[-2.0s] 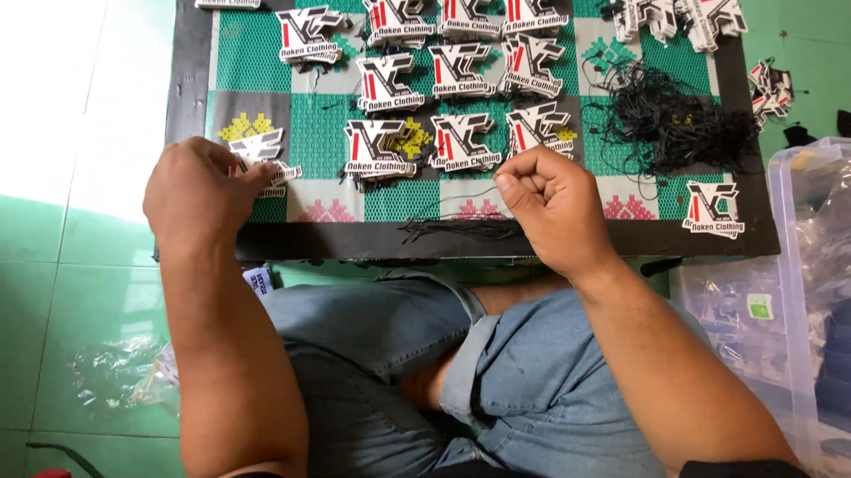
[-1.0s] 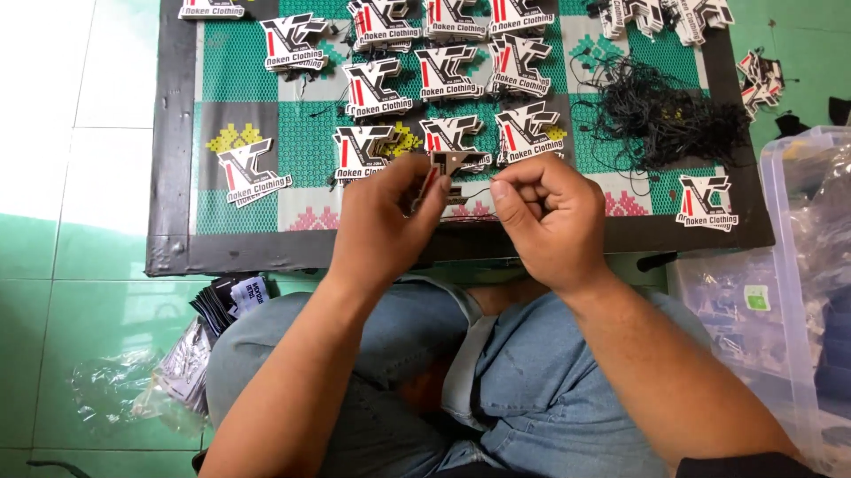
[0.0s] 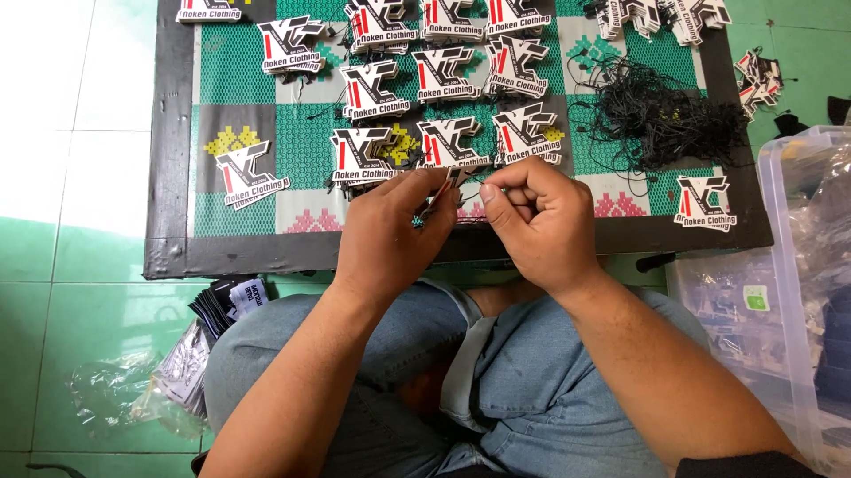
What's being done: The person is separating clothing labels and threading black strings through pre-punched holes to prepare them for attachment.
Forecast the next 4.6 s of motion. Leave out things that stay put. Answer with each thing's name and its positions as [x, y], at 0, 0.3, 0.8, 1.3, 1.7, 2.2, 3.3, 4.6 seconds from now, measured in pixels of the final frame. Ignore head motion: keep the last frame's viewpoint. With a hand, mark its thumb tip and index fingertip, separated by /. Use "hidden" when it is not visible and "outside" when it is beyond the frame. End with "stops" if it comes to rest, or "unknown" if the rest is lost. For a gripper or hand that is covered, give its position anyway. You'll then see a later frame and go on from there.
Noken Clothing die-cut tag: [439, 194] [444, 197] [449, 200] [441, 199] [445, 199] [449, 197] [455, 204] [465, 194]
thin black string: [472, 190] [473, 185] [488, 192] [482, 195] [479, 192] [494, 187] [486, 190] hidden
left hand: [452, 191]/[450, 181] [455, 194]/[458, 187] [457, 209]/[475, 195] [447, 208]/[456, 196] [451, 207]/[460, 193] [458, 204]/[456, 190] [462, 211]/[481, 190] [456, 201]/[453, 192]
right hand: [489, 184]/[486, 188] [486, 189]/[485, 194] [474, 192]/[489, 169] [495, 180]/[493, 176] [489, 181]/[485, 176] [520, 163]/[521, 150] [484, 191]/[478, 175] [458, 215]/[455, 204]

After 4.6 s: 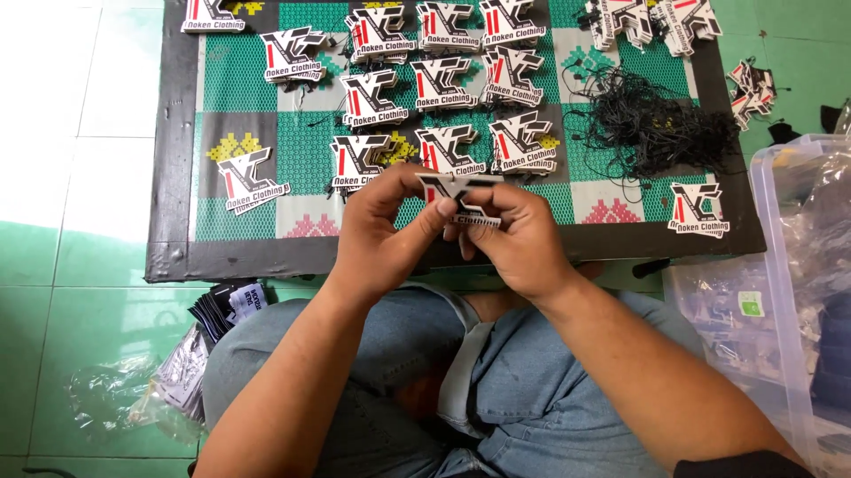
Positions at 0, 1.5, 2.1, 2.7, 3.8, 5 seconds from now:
Noken Clothing die-cut tag: [460, 198] [291, 60] stops
Noken Clothing die-cut tag: [249, 181] [249, 181] [249, 181] [249, 181] [249, 181] [271, 156]
thin black string: hidden hidden hidden hidden [438, 223] [453, 207]
left hand: [452, 205]/[448, 197] [316, 48]/[261, 44] [312, 47]/[264, 48] [397, 98]/[380, 108] [425, 223]/[430, 221] [271, 166]/[248, 159]
right hand: [454, 219]/[451, 208] [488, 199]/[485, 194] [432, 223]/[427, 208] [449, 196]/[453, 194] [453, 222]/[447, 227] [467, 206]/[467, 212]

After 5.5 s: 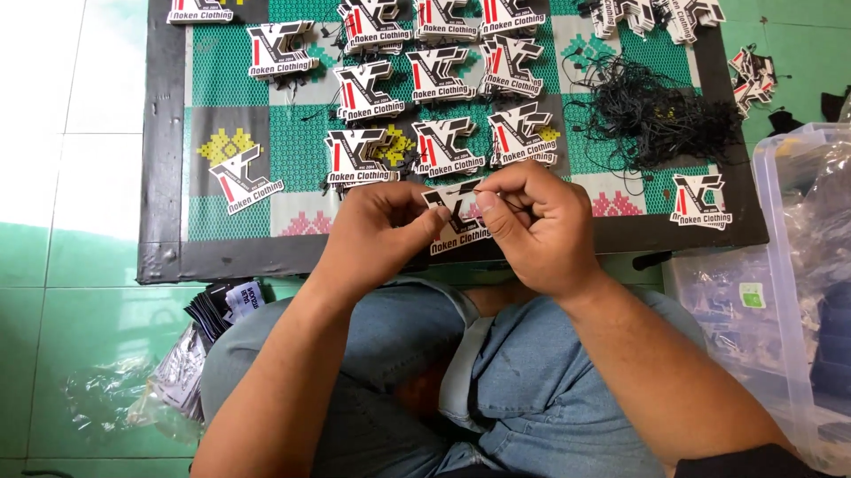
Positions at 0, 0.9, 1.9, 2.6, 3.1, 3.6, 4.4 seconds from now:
Noken Clothing die-cut tag: [459, 218] [455, 215] [448, 236] [448, 213] [275, 48] [282, 54] [282, 54]
thin black string: [471, 193] [492, 208] [465, 217] hidden hidden hidden hidden
left hand: [440, 217]/[446, 211] [439, 219]/[457, 191] [429, 236]/[442, 225] [434, 211]/[436, 201] [263, 40]/[246, 12] [258, 36]/[232, 11] [424, 219]/[425, 214]
right hand: [481, 196]/[478, 191] [468, 202]/[470, 186] [483, 205]/[478, 206] [437, 234]/[440, 223] [455, 219]/[448, 222] [468, 205]/[466, 201] [453, 224]/[461, 221]

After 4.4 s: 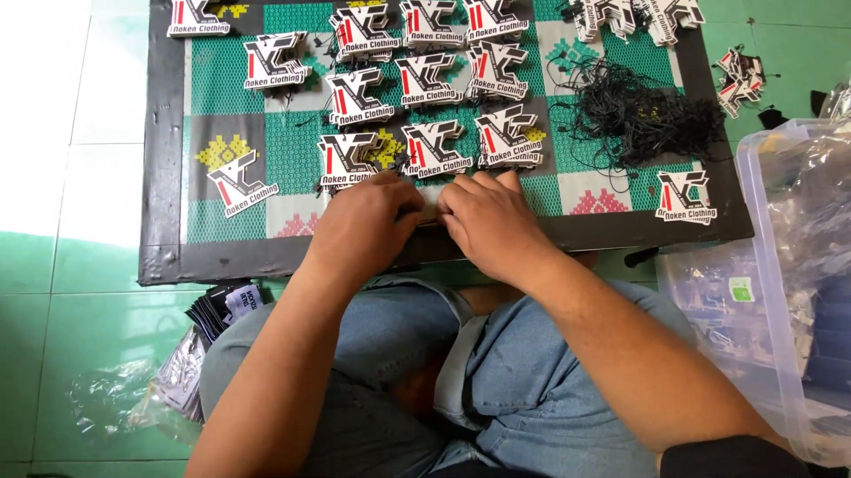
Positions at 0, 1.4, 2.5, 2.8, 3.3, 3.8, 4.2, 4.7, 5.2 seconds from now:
Noken Clothing die-cut tag: [241, 183] [241, 183] [241, 186] [239, 188] [326, 158] [438, 197] [438, 195] [432, 214] [437, 235]
thin black string: hidden [435, 207] [446, 195] [450, 192] [459, 185] [456, 192] [464, 200] [467, 203] [469, 206]
left hand: [416, 216]/[417, 211] [430, 204]/[434, 200] [249, 193]/[210, 189] [255, 207]/[208, 186] [330, 168]/[334, 152] [433, 204]/[438, 204] [437, 206]/[441, 194] [441, 217]/[451, 196] [422, 234]/[436, 227]
right hand: [445, 222]/[453, 218] [438, 208]/[424, 186] [454, 197]/[456, 207] [457, 195]/[461, 204] [468, 185]/[461, 189] [468, 194]/[463, 192] [456, 196]/[452, 199] [451, 202]/[444, 195] [494, 179]/[484, 180]

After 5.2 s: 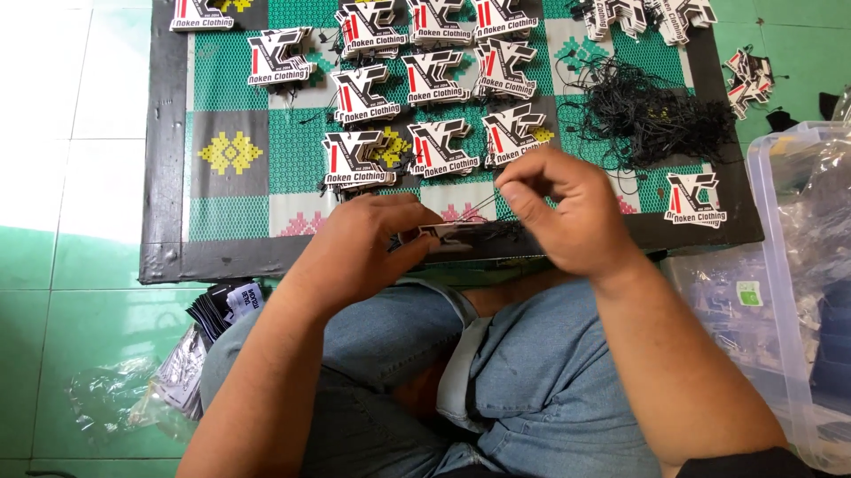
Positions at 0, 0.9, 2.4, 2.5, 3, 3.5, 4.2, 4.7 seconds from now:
Noken Clothing die-cut tag: [443, 238] [430, 216] [421, 243] [421, 243] [434, 254] [424, 191] [437, 192] [429, 194]
left hand: [427, 237]/[442, 230] [429, 224]/[438, 208] [414, 245]/[431, 229] [415, 246]/[432, 231] [426, 261]/[428, 247] [421, 187]/[420, 175] [408, 183]/[423, 181] [402, 181]/[412, 181]
right hand: [503, 181]/[492, 182] [501, 184]/[494, 187] [481, 193]/[473, 190] [484, 192]/[477, 189] [485, 203]/[487, 193] [427, 225]/[430, 215] [432, 224]/[435, 203] [431, 221]/[432, 210]

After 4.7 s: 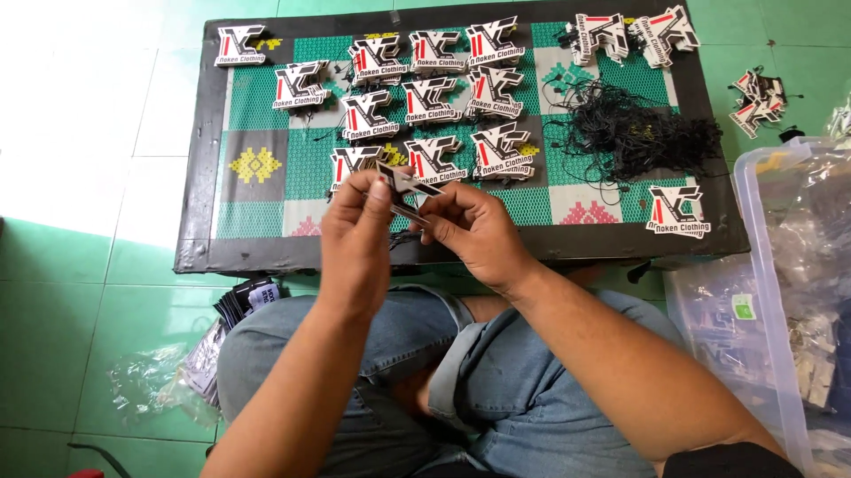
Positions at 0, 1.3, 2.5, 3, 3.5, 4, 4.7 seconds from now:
Noken Clothing die-cut tag: [406, 194] [298, 79] [310, 79] [313, 78] [314, 78] [306, 74] [306, 74]
left hand: [382, 182]/[392, 183] [276, 64]/[275, 71] [309, 60]/[278, 64] [312, 110]/[307, 52] [308, 108]/[307, 68] [316, 90]/[311, 27] [452, 212]/[447, 197]
right hand: [413, 220]/[416, 211] [426, 232]/[426, 234] [435, 227]/[433, 228] [434, 224]/[433, 225] [438, 216]/[436, 215] [480, 187]/[478, 185] [471, 221]/[482, 221]

